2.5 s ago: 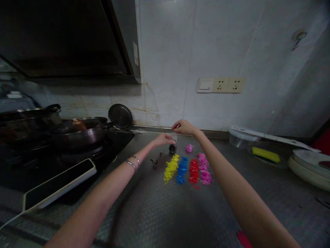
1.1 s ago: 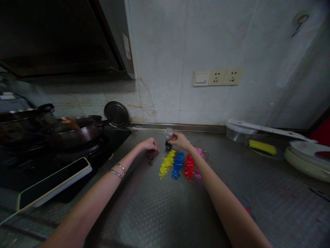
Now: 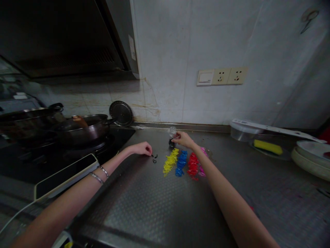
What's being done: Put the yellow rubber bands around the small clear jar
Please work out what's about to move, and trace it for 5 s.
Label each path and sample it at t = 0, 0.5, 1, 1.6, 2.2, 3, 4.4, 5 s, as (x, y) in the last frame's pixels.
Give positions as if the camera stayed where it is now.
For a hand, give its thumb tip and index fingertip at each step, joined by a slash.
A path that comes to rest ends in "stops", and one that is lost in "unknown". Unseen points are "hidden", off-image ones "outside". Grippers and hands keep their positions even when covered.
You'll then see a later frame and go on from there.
bunch of black rubber bands: (154, 158) (155, 158) (156, 158) (155, 159) (154, 160) (174, 126) hidden hidden
left hand: (151, 156)/(151, 156) (155, 155)/(155, 156) (157, 156)/(157, 157) (154, 159)/(155, 160) (153, 161)/(154, 162) (171, 126)/(173, 128) (176, 135)/(175, 134) (175, 136)/(175, 135)

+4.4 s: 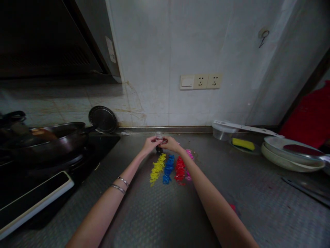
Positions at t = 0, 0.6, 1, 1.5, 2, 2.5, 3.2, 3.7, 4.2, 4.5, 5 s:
bunch of yellow rubber bands: (154, 177) (154, 177) (154, 177) (155, 174) (152, 174) (151, 166) (161, 130) (161, 131) (160, 131) (161, 134) (159, 147)
right hand: (160, 146)/(158, 142) (157, 146)/(155, 147) (152, 189)/(148, 174) (153, 181)/(154, 172) (152, 176)/(153, 175) (148, 169)/(147, 167) (161, 131)/(161, 131) (162, 133)/(159, 134) (161, 133)/(156, 132) (161, 133)/(156, 130) (161, 132)/(156, 129)

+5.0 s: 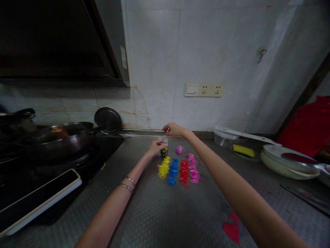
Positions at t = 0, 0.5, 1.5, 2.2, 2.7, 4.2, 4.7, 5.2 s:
left hand: (167, 145)/(167, 144) (167, 145)/(168, 143) (149, 146)/(150, 147) (164, 135)/(166, 135) (165, 136)/(164, 131) (168, 142)/(167, 139) stops
right hand: (168, 135)/(162, 132) (165, 150)/(162, 143) (163, 151)/(164, 146) (164, 151)/(164, 146) (163, 151)/(164, 146) (168, 162)/(168, 161) stops

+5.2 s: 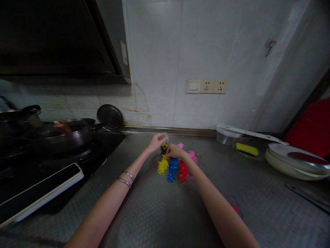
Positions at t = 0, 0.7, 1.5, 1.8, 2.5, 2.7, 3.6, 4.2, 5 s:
few yellow rubber bands: (165, 156) (166, 151) (167, 132) (165, 133) (165, 135) (165, 144) hidden hidden hidden
right hand: (168, 157)/(166, 157) (169, 152)/(168, 153) (171, 132)/(170, 133) (168, 133)/(167, 134) (167, 134)/(164, 133) (166, 133)/(164, 133) (170, 156)/(165, 155) stops

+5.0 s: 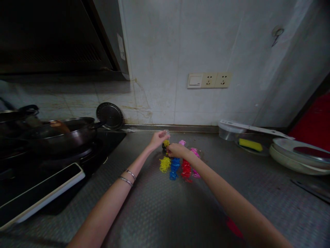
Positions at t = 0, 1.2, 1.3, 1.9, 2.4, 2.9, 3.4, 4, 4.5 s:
bunch of yellow rubber bands: (165, 164) (165, 164) (165, 164) (165, 164) (165, 164) (166, 164) (165, 163) (163, 142) (166, 128)
left hand: (170, 137)/(169, 132) (169, 137)/(169, 133) (169, 137)/(169, 133) (168, 137)/(164, 130) (168, 174)/(168, 160) (168, 173)/(167, 165) (165, 166)/(165, 165) (163, 143)/(162, 142) (166, 129)/(165, 129)
right hand: (170, 155)/(169, 154) (173, 134)/(170, 132) (170, 140)/(167, 138) (166, 145)/(166, 141) stops

